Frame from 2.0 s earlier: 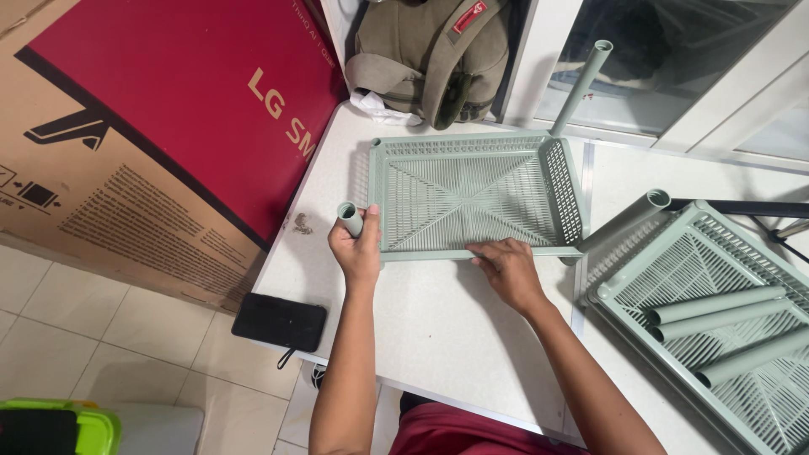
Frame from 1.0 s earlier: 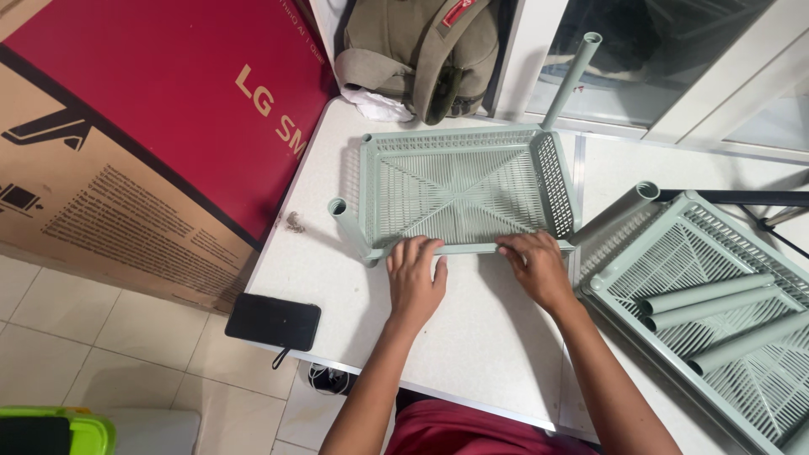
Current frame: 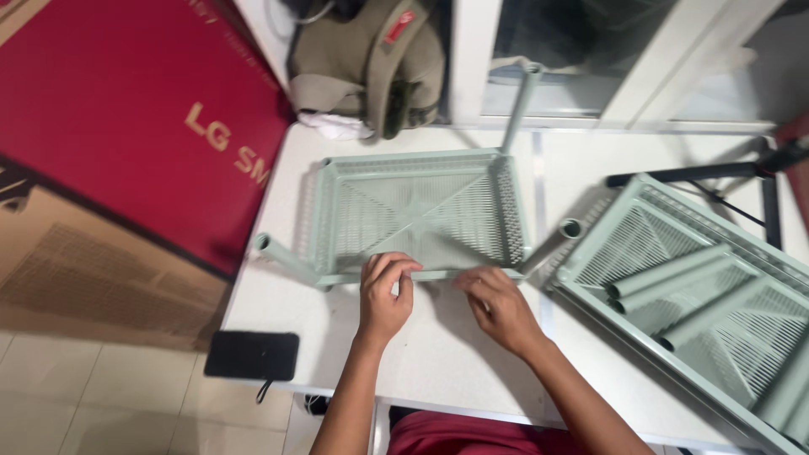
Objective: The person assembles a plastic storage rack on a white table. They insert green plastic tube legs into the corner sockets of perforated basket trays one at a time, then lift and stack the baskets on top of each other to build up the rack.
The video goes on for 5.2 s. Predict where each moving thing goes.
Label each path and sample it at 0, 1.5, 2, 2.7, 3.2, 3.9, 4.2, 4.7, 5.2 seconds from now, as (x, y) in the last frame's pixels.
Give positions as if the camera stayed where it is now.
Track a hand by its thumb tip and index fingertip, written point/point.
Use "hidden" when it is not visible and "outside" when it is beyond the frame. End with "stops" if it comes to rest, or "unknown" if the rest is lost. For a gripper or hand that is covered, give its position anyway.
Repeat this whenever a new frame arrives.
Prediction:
green plastic tube leg: (667, 270) (667, 270) (676, 261) (654, 243) (658, 249) (663, 293) (644, 299) (593, 255) (411, 223)
left hand: (407, 275)/(417, 269) (664, 279)/(664, 255) (667, 282)/(664, 258) (670, 257)/(659, 223) (662, 264)/(666, 243) (623, 311)/(634, 287) (606, 313)/(622, 290) (557, 343)/(557, 327) (418, 262)/(420, 255)
right hand: (473, 299)/(460, 287) (674, 297)/(709, 266) (682, 299)/(706, 265) (678, 294)/(700, 267) (703, 291)/(704, 271) (712, 302)/(726, 278) (691, 309)/(705, 282) (618, 267)/(615, 231) (551, 264)/(553, 242)

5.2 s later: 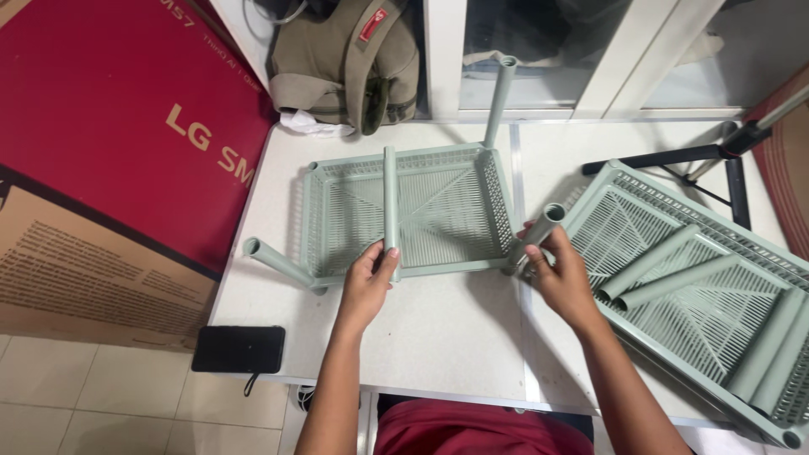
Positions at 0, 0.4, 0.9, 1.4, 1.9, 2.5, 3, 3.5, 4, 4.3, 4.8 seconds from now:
green perforated basket tray: (407, 212) (407, 212) (402, 214) (393, 221) (401, 217) (404, 219) stops
green plastic tube leg: (391, 212) (377, 210) (281, 189) (247, 153) (265, 146) (273, 147) (275, 148) (275, 141) (285, 150) (276, 144) (275, 140)
left hand: (397, 249)/(399, 243) (379, 245)/(390, 238) (292, 209)/(296, 177) (251, 146)/(247, 128) (271, 138)/(266, 125) (294, 136)/(289, 142) (299, 136)/(294, 148) (291, 124)/(290, 135) (303, 136)/(302, 147) (297, 142)/(293, 150) (295, 132)/(287, 132)
right hand: (525, 246)/(526, 225) (488, 272)/(485, 268) (406, 280)/(402, 267) (394, 278)/(391, 269) (308, 191)/(305, 166) (303, 184)/(300, 168) (303, 182)/(301, 171) (312, 184)/(308, 178) (315, 188)/(312, 184) (306, 184)/(308, 177) (308, 184)/(309, 179)

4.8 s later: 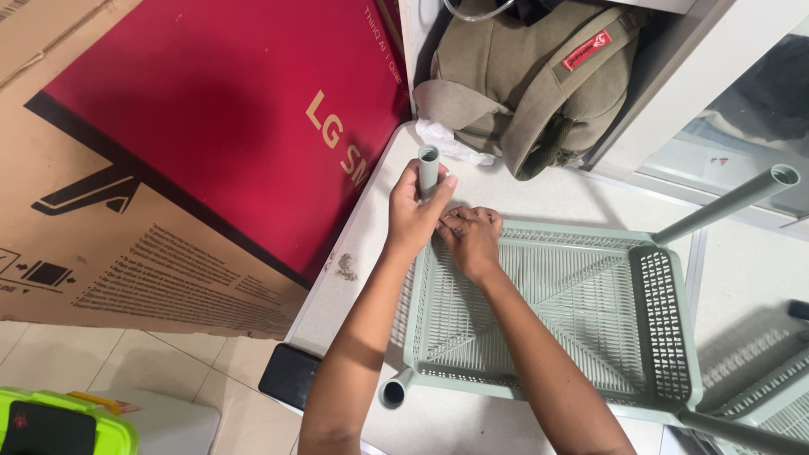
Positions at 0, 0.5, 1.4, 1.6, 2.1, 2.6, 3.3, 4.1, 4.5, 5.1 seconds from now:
left hand: (454, 178)/(443, 173) (454, 173)/(447, 186) (457, 178)/(447, 190) (455, 176)/(447, 190) (455, 189)/(440, 199) (455, 179)/(444, 188) (447, 186)/(443, 199) (452, 178)/(440, 180) (450, 176)/(445, 185) (446, 190)/(439, 195)

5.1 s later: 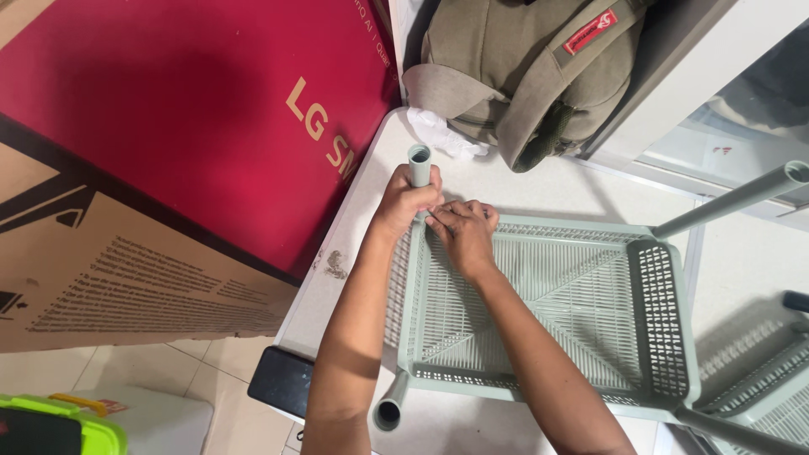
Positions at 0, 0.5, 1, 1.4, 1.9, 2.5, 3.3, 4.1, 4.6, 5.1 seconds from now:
green perforated basket tray: (541, 310) (540, 312) (541, 310) (540, 310) (542, 313) (553, 350) (518, 341) (525, 354) (545, 379) (528, 329)
green plastic tube leg: (394, 397) (394, 397) (394, 397) (394, 397) (394, 397) (394, 397) (361, 382) (360, 389) (370, 383) (370, 383)
green plastic tube leg: (420, 179) (421, 177) (421, 179) (421, 177) (422, 178) (393, 176) stops
left hand: (441, 188)/(434, 194) (448, 165)/(436, 179) (444, 181)/(436, 192) (446, 183)/(439, 192) (458, 167)/(446, 178) (352, 339)/(389, 324) (326, 346)/(367, 368) (314, 353)/(364, 366) (360, 435)/(363, 428) (671, 229)/(668, 195)
right hand: (425, 220)/(428, 210) (433, 222)/(429, 214) (426, 220)/(426, 209) (425, 217)/(426, 205) (450, 247)/(446, 221) outside outside/(729, 370) outside/(720, 383) (700, 311)/(679, 287) (629, 314)/(649, 262)

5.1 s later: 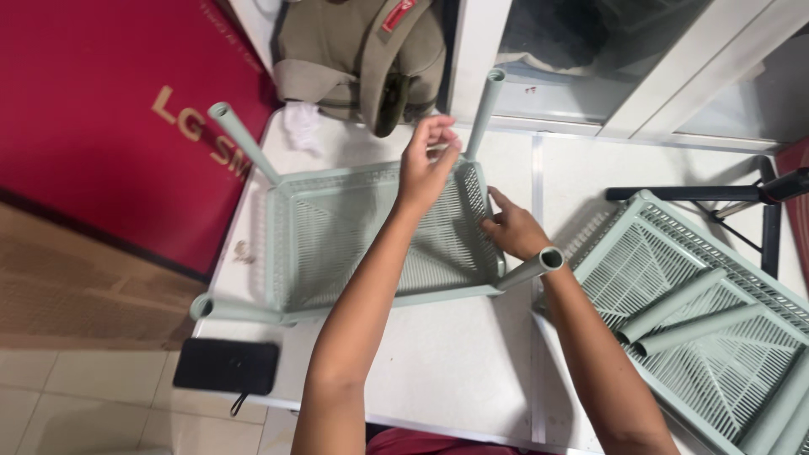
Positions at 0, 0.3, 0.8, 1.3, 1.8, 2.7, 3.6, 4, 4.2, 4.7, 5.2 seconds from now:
green perforated basket tray: (383, 238) (382, 231) (381, 232) (376, 231) (380, 232) (402, 224) stops
green plastic tube leg: (483, 116) (487, 103) (481, 113) (479, 111) (484, 108) (497, 104) stops
pair of green plastic tubes: (674, 305) (674, 305) (674, 305) (674, 305) (674, 305) (674, 305) (674, 305) (674, 305) (674, 305) (699, 311) (696, 324)
left hand: (465, 138)/(456, 113) (517, 95)/(505, 85) (503, 113)/(493, 128) (498, 123)/(484, 129) (513, 112)/(504, 120) (449, 287)/(453, 271) (529, 319)/(534, 314) (655, 340)/(663, 327) (667, 351)/(665, 314) (679, 346)/(685, 304) (668, 321)/(674, 298)
right hand: (477, 221)/(487, 180) (466, 192)/(474, 152) (469, 196)/(479, 161) (472, 200)/(479, 167) (471, 194)/(477, 162) (501, 206)/(504, 193) (753, 329)/(744, 312) (759, 414)/(768, 400) (735, 405)/(741, 392) (735, 398)/(755, 384) outside

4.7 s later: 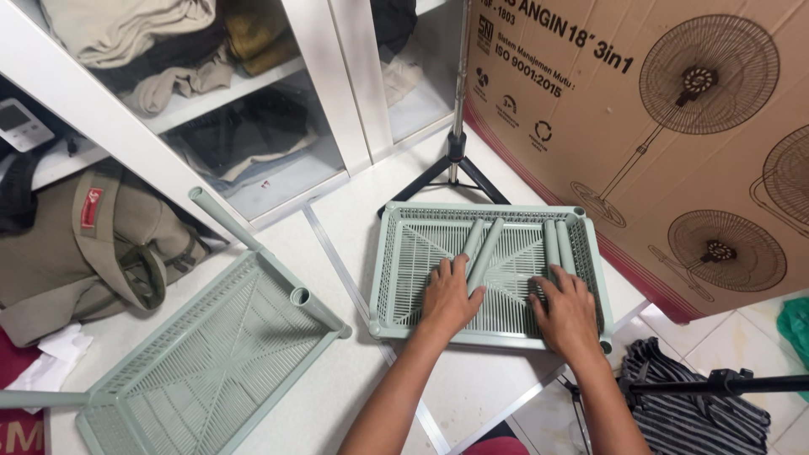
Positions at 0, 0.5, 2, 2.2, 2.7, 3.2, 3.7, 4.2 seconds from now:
pair of green plastic tubes: (479, 255) (473, 270) (472, 263) (458, 259) (454, 260) (456, 257) (421, 256) (299, 301)
pair of green plastic tubes: (559, 257) (559, 257) (557, 258) (550, 256) (536, 256) (525, 250) (479, 269) (380, 292)
left hand: (481, 291)/(464, 259) (450, 285)/(444, 266) (473, 299)/(449, 257) (465, 297)/(437, 251) (463, 289)/(436, 253) (460, 283)/(443, 274) (433, 301)/(429, 284) (323, 369)/(315, 343)
right hand: (533, 299)/(536, 279) (592, 287)/(601, 266) (536, 283)/(567, 275) (531, 285)/(565, 266) (526, 282)/(558, 269) (518, 275)/(540, 270) (476, 291)/(473, 277) (379, 343)/(377, 312)

